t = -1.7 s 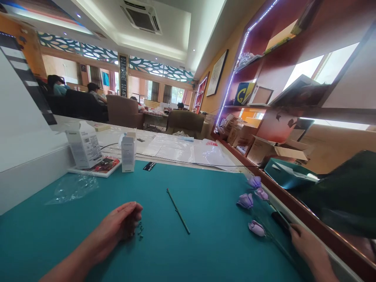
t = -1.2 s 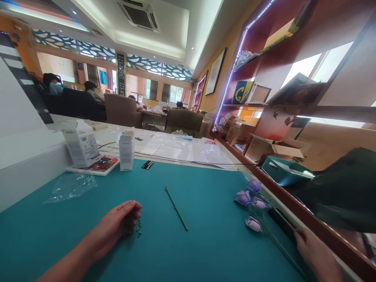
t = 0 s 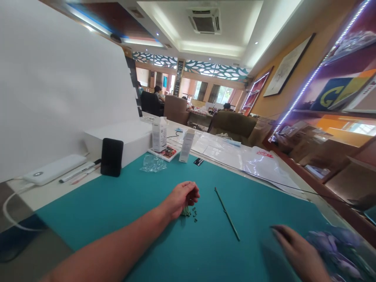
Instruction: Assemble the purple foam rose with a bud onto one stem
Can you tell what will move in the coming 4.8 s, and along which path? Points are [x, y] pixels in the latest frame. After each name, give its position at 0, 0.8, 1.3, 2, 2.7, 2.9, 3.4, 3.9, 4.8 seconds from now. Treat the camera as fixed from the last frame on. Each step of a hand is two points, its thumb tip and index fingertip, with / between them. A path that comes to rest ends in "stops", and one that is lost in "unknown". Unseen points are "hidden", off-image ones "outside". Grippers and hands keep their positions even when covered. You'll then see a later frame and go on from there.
long green stem with red tip: [227, 214] [209, 206] [205, 203] [182, 187] [177, 198] [171, 201] [170, 203] [170, 203] [166, 199]
left hand: [198, 182]/[197, 192] [189, 232]/[192, 197] [208, 223]/[204, 195] [185, 170]/[193, 169] [191, 204]/[196, 202] [193, 208]/[192, 208] [192, 210]/[192, 215] [189, 213]/[187, 218] [185, 210]/[186, 215]
right hand: [265, 230]/[263, 230] [219, 221]/[214, 218] [212, 215]/[209, 212] [191, 209]/[191, 204] [200, 202]/[199, 202] [196, 205]/[193, 207] [196, 206]/[195, 217] [190, 207]/[193, 224] [191, 204]/[191, 224]

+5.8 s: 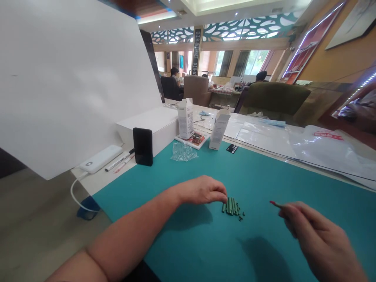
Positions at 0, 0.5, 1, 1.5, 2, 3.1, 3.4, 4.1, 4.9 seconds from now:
long green stem with red tip: [220, 200] [228, 201] [235, 205] [237, 202] [236, 202] [232, 202] [230, 202] [247, 204] [263, 203]
left hand: [226, 202]/[226, 207] [237, 212]/[236, 208] [239, 212]/[235, 214] [239, 208]/[240, 211] [240, 210]/[239, 211] [240, 210]/[237, 210] [240, 210]/[236, 210] [237, 207]/[239, 217] [241, 210]/[236, 219]

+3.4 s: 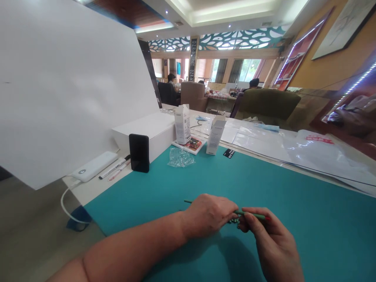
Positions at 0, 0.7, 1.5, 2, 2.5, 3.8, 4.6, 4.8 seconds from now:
long green stem with red tip: [228, 210] [245, 211] [261, 210] [246, 213] [245, 214] [216, 196] [219, 201] [220, 201]
left hand: [238, 218]/[235, 218] [235, 215]/[237, 225] [239, 218]/[235, 227] [240, 218]/[243, 228] [236, 217]/[238, 227] [226, 196]/[227, 199] [227, 202]/[228, 208] [227, 203]/[228, 210]
right hand: [245, 212]/[241, 214] [259, 206]/[255, 210] [262, 206]/[256, 207] [243, 208]/[238, 213] [261, 204]/[254, 208] [252, 212]/[247, 211] [247, 219]/[249, 225] [253, 211]/[251, 210]

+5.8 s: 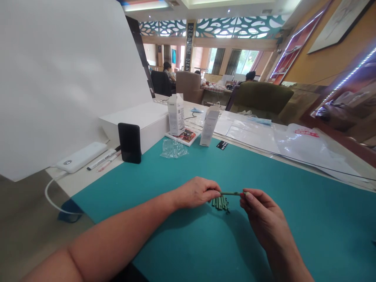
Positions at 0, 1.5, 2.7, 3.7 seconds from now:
long green stem with red tip: [214, 193] [213, 191] [210, 192] [211, 185]
left hand: [219, 195]/[221, 201] [219, 193]/[221, 198] [217, 194]/[219, 197] [217, 186]/[221, 190]
right hand: [246, 195]/[246, 192] [240, 196]/[240, 196] [233, 208]/[229, 207] [236, 217]/[229, 220]

